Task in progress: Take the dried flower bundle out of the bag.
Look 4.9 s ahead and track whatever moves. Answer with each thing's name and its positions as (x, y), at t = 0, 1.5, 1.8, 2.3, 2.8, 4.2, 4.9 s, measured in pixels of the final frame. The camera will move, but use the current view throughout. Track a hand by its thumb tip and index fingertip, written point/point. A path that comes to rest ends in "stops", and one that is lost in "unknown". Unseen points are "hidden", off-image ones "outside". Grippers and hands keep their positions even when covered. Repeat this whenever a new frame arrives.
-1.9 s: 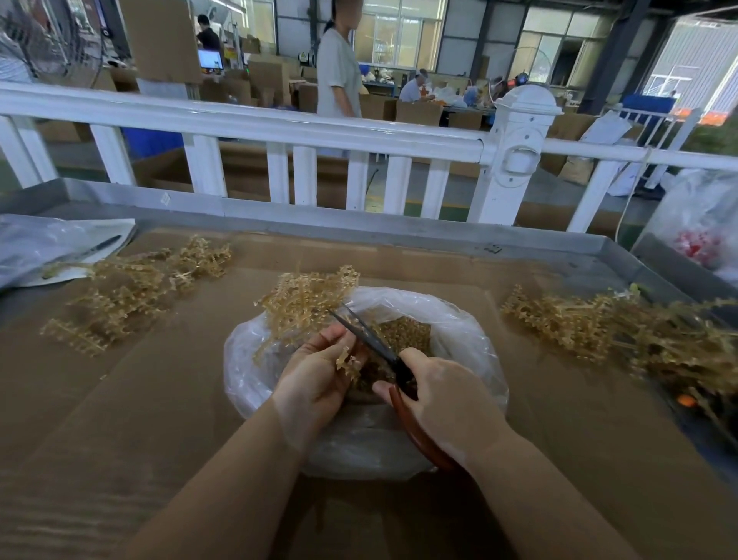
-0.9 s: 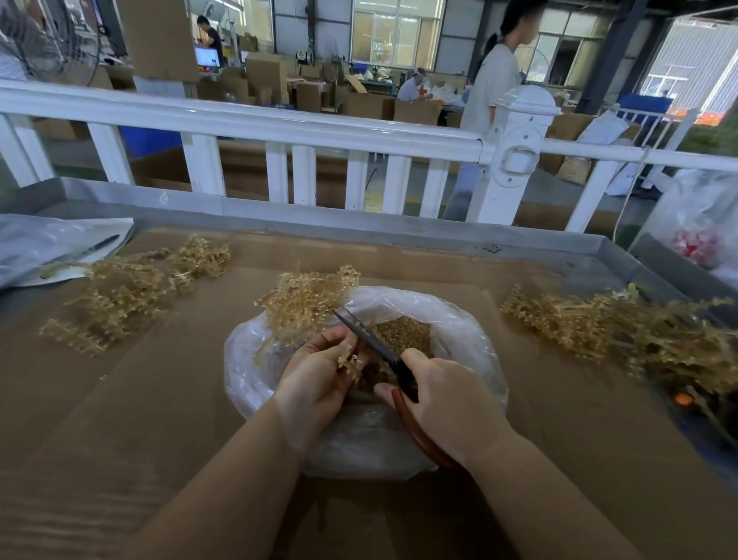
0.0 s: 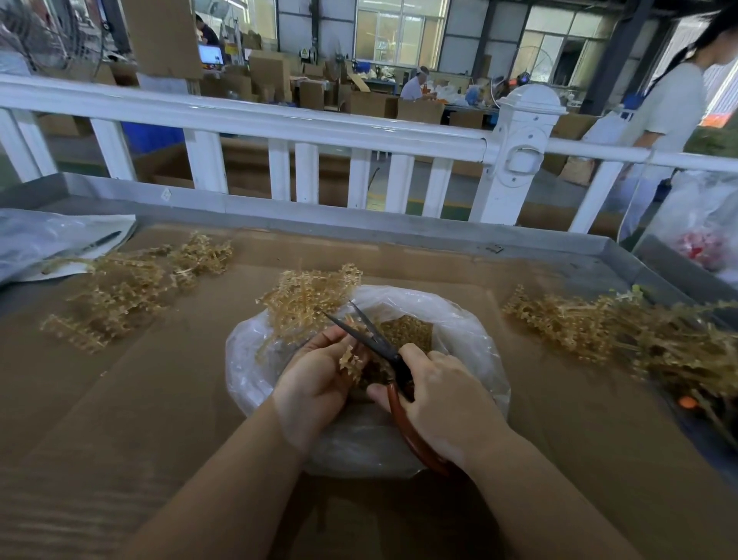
red-handled scissors: (399, 366) (450, 300) (448, 296) (418, 340) (406, 363) (403, 368) (408, 379)
golden dried flower sprig: (352, 354) (404, 299) (402, 300) (373, 304) (360, 288) (363, 296) (364, 306)
left hand: (356, 339)/(360, 328) (363, 363)/(374, 318) (386, 337)/(388, 333) (364, 325)/(367, 311) (346, 313)/(334, 291) (360, 332)/(337, 307) (354, 334)/(348, 317)
right hand: (367, 382)/(393, 366) (413, 312)/(422, 297) (409, 307)/(417, 295) (386, 338)/(398, 350) (373, 369)/(402, 377) (369, 375)/(396, 376) (374, 389)/(398, 384)

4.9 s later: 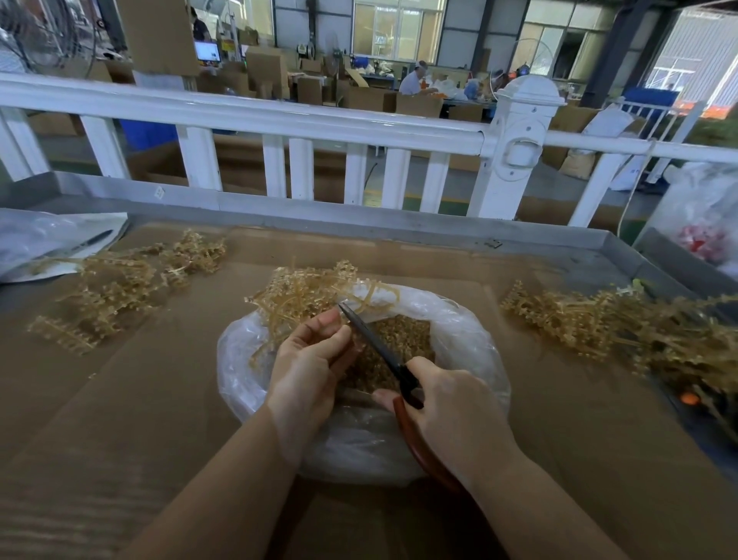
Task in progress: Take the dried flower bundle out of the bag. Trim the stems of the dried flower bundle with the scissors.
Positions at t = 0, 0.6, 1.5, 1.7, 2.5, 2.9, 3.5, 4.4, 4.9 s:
golden dried flower sprig: (360, 303) (358, 305) (365, 309) (363, 306) (379, 326) (374, 329) (383, 330) (378, 339) (378, 342)
left hand: (350, 332)/(343, 315) (353, 342)/(341, 323) (365, 352)/(344, 328) (365, 350)/(347, 324) (357, 326)/(348, 311) (353, 323)/(346, 311) (362, 333)/(362, 320) (352, 333)/(352, 323) (358, 335)/(359, 326)
right hand: (370, 388)/(395, 382) (368, 395)/(393, 379) (378, 393)/(410, 393) (377, 394)/(409, 399) (373, 364)/(397, 384) (373, 373)/(403, 391) (363, 374)/(399, 381) (362, 387)/(394, 379) (360, 381)/(393, 383)

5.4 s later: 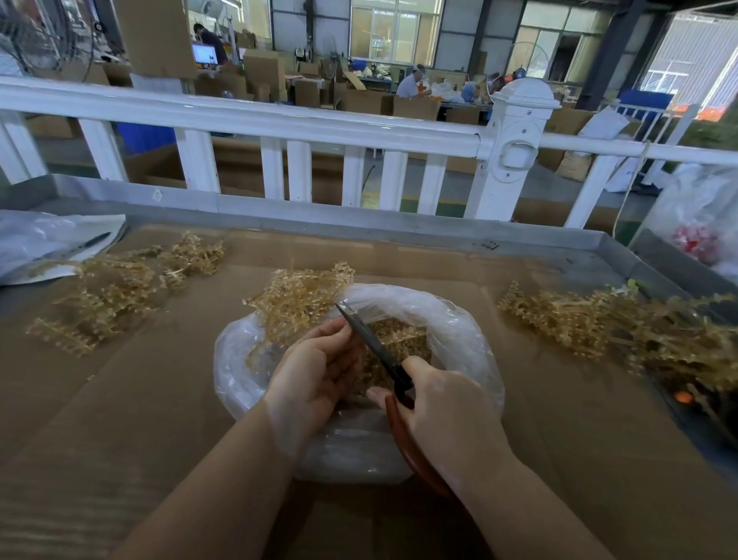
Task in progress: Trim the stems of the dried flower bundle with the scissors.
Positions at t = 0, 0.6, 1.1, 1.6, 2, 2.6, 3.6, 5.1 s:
red-handled scissors: (399, 376) (394, 370) (398, 362) (434, 337) (424, 335) (455, 303) (454, 288) (474, 303)
golden dried flower sprig: (378, 343) (380, 343) (376, 340) (383, 321) (384, 318) (402, 333) (393, 318) (401, 318)
left hand: (354, 330)/(356, 320) (358, 336)/(365, 330) (353, 334)/(358, 329) (351, 315)/(349, 312) (345, 314)/(357, 312) (386, 342)/(390, 342) (368, 316)/(362, 316) (367, 327)/(369, 327)
right hand: (361, 383)/(392, 383) (357, 373)/(393, 386) (363, 361)/(390, 379) (406, 353)/(410, 344) (396, 360)/(402, 343) (415, 302)/(423, 297) (424, 309)/(431, 286) (433, 328)/(444, 294)

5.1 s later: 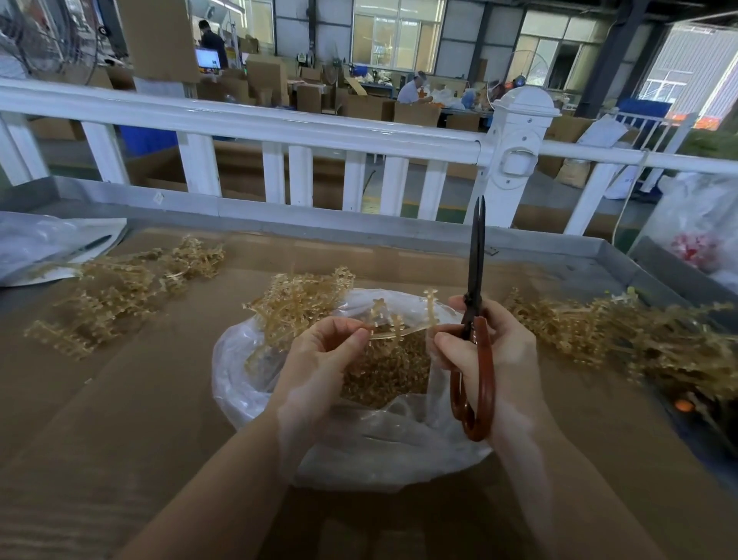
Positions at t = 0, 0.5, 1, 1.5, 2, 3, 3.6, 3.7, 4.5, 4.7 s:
red-handled scissors: (474, 309) (475, 309) (428, 319) (435, 304) (412, 346) (395, 373) (405, 367) stops
golden dried flower sprig: (401, 324) (400, 321) (386, 360) (392, 364) (357, 295) stops
left hand: (366, 333)/(369, 333) (366, 332)/(367, 328) (406, 298)/(421, 281) (378, 341)/(388, 343) (345, 304)/(347, 300) (341, 313)/(347, 313) (347, 318)/(350, 315) (350, 314)/(351, 313) (351, 320)/(352, 319) (346, 318)/(345, 315)
right hand: (433, 335)/(445, 300) (432, 334)/(444, 299) (411, 340)/(400, 306) (408, 321)/(411, 294) (379, 358)/(403, 370) (362, 395)/(380, 367) (369, 382)/(391, 375) (371, 380)/(397, 378) (368, 379)/(393, 380) (370, 378)/(398, 387)

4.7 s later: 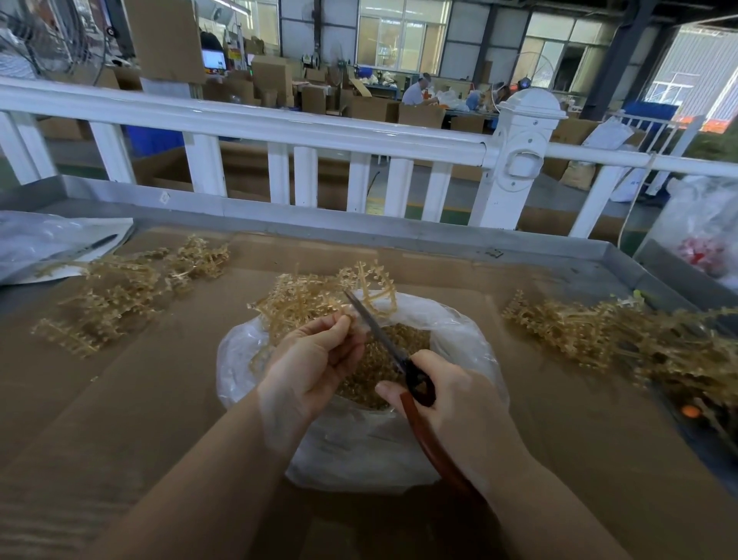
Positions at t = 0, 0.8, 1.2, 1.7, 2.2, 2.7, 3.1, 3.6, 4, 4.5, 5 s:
red-handled scissors: (409, 371) (453, 316) (453, 320) (453, 322) (453, 320) (465, 331) (412, 366) (410, 382) stops
golden dried flower sprig: (367, 294) (406, 332) (408, 333) (403, 335) (379, 324) (379, 320) (366, 299) (357, 290) (355, 290) (349, 286) (345, 284)
left hand: (351, 320)/(349, 317) (371, 318)/(362, 308) (383, 322)/(395, 314) (373, 349)/(386, 337) (353, 333)/(345, 326) (352, 345)/(353, 321) (357, 337)/(353, 312) (352, 327)/(344, 303) (352, 332)/(345, 309) (350, 336)/(318, 302) (353, 339)/(332, 300)
right hand: (374, 381)/(402, 389) (415, 341)/(421, 317) (411, 339)/(419, 310) (414, 341)/(421, 312) (421, 319)/(430, 320) (430, 329)/(440, 322) (377, 369)/(392, 376) (378, 391)/(403, 399) (373, 394)/(408, 406) (370, 397)/(408, 411) (374, 404)/(400, 406)

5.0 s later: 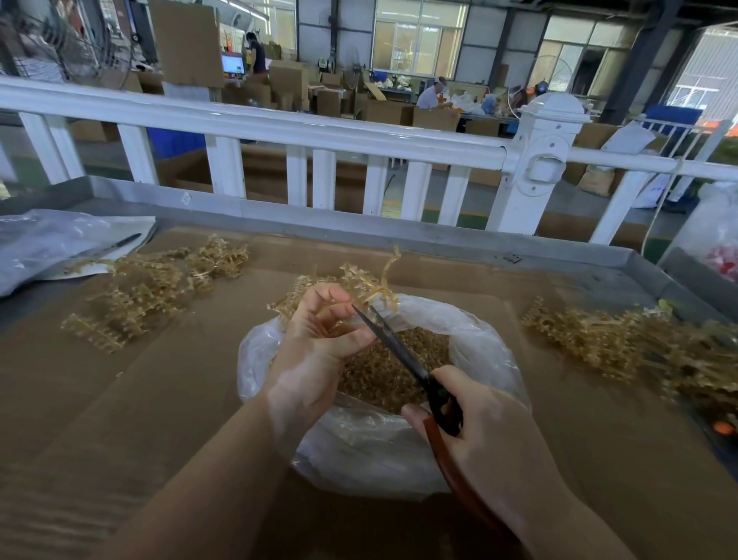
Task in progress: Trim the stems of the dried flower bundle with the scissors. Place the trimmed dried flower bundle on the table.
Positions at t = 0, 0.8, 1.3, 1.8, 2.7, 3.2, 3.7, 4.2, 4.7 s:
red-handled scissors: (434, 391) (438, 378) (413, 376) (415, 374) (415, 375) (413, 377) (412, 375) (408, 376) (422, 364)
golden dried flower sprig: (368, 286) (382, 317) (394, 332) (393, 331) (409, 341) (414, 346) (412, 340) (408, 343) (369, 322)
left hand: (375, 342)/(354, 303) (361, 317)/(362, 312) (367, 326)/(369, 318) (373, 335)/(378, 323) (383, 334)/(393, 330) (384, 343)/(390, 337) (387, 350)/(392, 346) (383, 358)/(387, 354) (356, 331)/(356, 331)
right hand: (396, 408)/(422, 411) (405, 394)/(427, 401) (380, 379)/(414, 399) (376, 385)/(411, 382) (382, 369)/(408, 378) (386, 372)/(413, 387) (376, 372)/(405, 387) (376, 368)/(403, 390) (388, 369)/(419, 388)

